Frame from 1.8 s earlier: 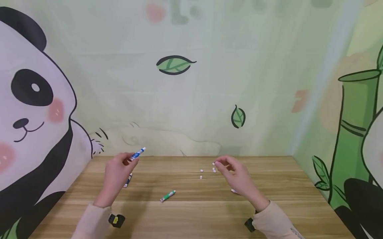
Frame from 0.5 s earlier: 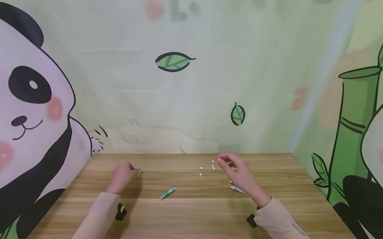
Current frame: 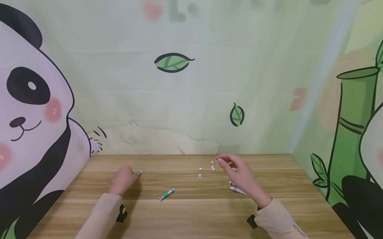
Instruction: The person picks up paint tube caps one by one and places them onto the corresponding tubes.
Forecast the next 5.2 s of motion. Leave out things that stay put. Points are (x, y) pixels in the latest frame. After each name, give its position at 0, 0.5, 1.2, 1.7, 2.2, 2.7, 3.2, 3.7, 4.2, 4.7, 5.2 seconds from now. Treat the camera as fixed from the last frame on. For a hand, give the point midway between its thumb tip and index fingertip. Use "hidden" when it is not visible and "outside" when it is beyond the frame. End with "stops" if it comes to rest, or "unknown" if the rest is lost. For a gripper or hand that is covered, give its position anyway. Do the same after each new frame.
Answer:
left hand: (139, 173) (139, 174) (138, 174) (138, 174) (139, 171) (153, 174) (167, 182) (170, 188) stops
right hand: (213, 157) (215, 157) (215, 158) (215, 159) (215, 159) (214, 159) (214, 159) (213, 160) (211, 157) (206, 153) (202, 155)

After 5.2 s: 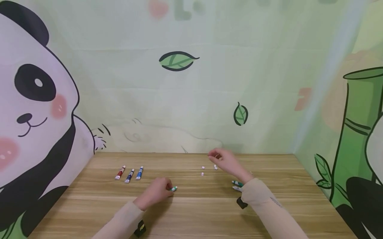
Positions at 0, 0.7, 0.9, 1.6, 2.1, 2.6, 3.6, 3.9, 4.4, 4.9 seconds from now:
light green paint tube: (172, 190) (173, 189) (173, 190) (173, 190) (173, 189) (173, 190) (175, 186) (175, 174) (178, 159) (181, 153)
small white cap: (202, 174) (202, 174) (202, 174) (202, 174) (202, 173) (202, 173) (204, 171) (208, 165) (208, 154) (204, 150)
left hand: (172, 186) (173, 186) (172, 187) (172, 187) (172, 186) (172, 186) (175, 183) (177, 171) (180, 158) (184, 152)
right hand: (205, 154) (200, 164) (199, 166) (199, 167) (200, 169) (199, 170) (201, 168) (205, 162) (204, 152) (201, 149)

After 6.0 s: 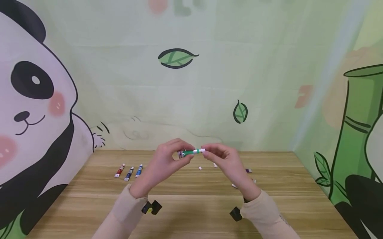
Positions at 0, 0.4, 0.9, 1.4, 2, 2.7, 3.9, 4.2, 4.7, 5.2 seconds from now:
light green paint tube: (190, 153) (191, 152) (196, 153) (200, 152) (197, 151) (197, 152) (199, 150) (201, 151) (203, 152) (200, 153)
small white cap: (203, 151) (204, 151) (209, 152) hidden hidden hidden (213, 150) (213, 150) hidden hidden
left hand: (192, 152) (193, 151) (198, 151) (202, 152) (200, 150) (201, 151) (194, 150) stops
right hand: (200, 148) (200, 150) (205, 151) (208, 151) (205, 151) (205, 152) (208, 149) (208, 149) (210, 150) (207, 152)

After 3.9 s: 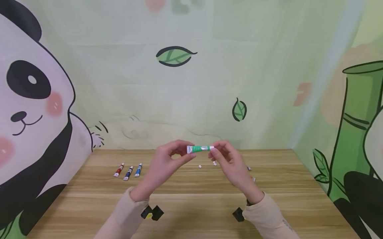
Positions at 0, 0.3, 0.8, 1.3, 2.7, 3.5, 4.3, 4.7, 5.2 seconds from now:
light green paint tube: (199, 149) (200, 150) (203, 151) (199, 152) (198, 156) (170, 148) (154, 157) (151, 162) (148, 168)
small white cap: (212, 148) (213, 149) hidden hidden (207, 151) (176, 140) (157, 151) (153, 159) (150, 165)
left hand: (193, 149) (193, 150) (196, 151) (193, 152) (192, 157) (168, 151) (154, 159) (150, 164) (149, 166)
right hand: (208, 147) (208, 147) (209, 148) (206, 150) (204, 150) (214, 147) (219, 148) (221, 148) (222, 147)

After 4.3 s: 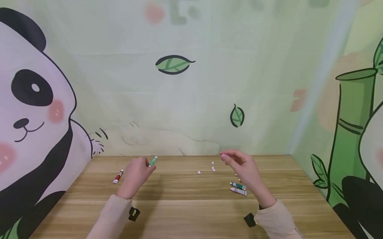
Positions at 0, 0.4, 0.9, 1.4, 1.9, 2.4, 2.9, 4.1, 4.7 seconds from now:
light green paint tube: (153, 162) (150, 167) (147, 173) (146, 174) stops
small white cap: (156, 157) (152, 164) (149, 171) stops
left hand: (153, 165) (149, 169) (148, 172) (147, 173) (147, 173) (147, 169) (161, 164) (174, 168) (173, 170)
right hand: (217, 153) (219, 153) (220, 152) (221, 153) (220, 154) (222, 155) (225, 156) (229, 177) (230, 185)

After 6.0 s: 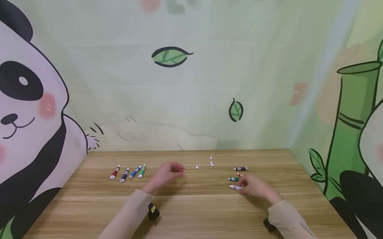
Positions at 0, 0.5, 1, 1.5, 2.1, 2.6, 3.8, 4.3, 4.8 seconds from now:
white paint tube: (236, 188) (236, 189) (236, 189) (236, 190) (236, 190) (235, 190) (222, 164) (214, 164) (211, 169)
small white cap: (197, 167) (197, 167) (197, 167) (197, 169) (198, 168) (203, 162) (191, 157) (197, 162) (199, 168)
left hand: (183, 167) (191, 165) (196, 165) (196, 166) (197, 164) (202, 159) (189, 154) (195, 160) (197, 164)
right hand: (232, 184) (232, 186) (232, 186) (232, 186) (232, 186) (232, 186) (217, 163) (209, 163) (205, 167)

